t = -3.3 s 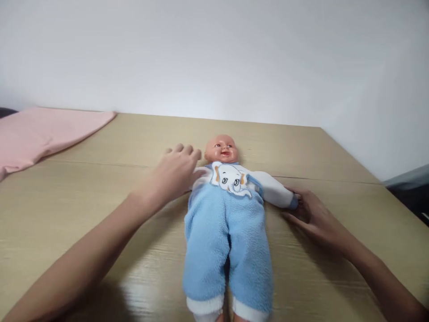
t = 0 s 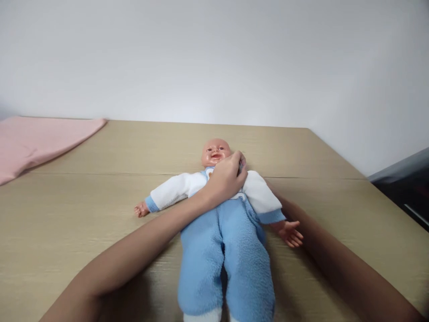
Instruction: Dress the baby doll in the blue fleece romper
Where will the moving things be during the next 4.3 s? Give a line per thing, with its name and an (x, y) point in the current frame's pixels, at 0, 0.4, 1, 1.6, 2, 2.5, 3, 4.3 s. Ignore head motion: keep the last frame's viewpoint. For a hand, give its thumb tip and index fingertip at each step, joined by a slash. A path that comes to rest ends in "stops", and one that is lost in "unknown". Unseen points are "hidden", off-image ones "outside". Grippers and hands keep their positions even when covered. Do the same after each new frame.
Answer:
left hand: (241, 167)/(244, 167) (237, 168)/(243, 167) (239, 171)/(242, 169) (194, 195)/(189, 200) (189, 200)/(187, 203) (181, 199)/(186, 196) (240, 196)/(243, 187) outside/(199, 306)

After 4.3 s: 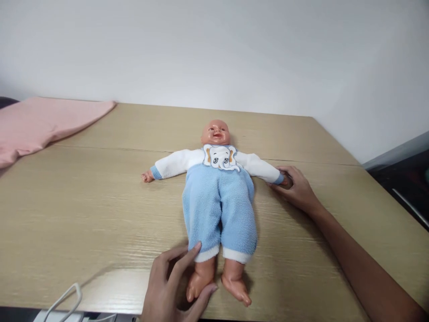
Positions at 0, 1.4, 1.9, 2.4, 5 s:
baby doll: (219, 182) (205, 174) (194, 167) (181, 162) hidden
blue fleece romper: (220, 200) (203, 208) (195, 206) (181, 200) hidden
left hand: (202, 276)/(196, 245) (219, 127)/(210, 125) (190, 119)/(191, 123) (167, 118)/(183, 123) unknown
right hand: (269, 183)/(274, 171) (231, 172)/(229, 165) (211, 165)/(206, 163) (198, 171)/(198, 169) (210, 160)/(217, 168)

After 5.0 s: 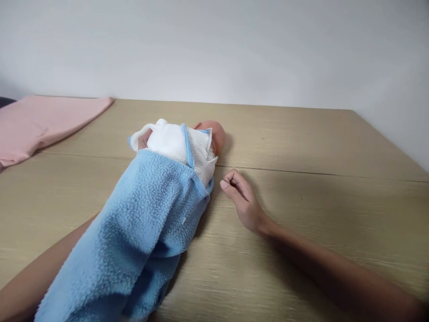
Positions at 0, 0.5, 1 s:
right hand: (221, 181)/(231, 190) (228, 180)/(230, 181) (256, 177)/(239, 173)

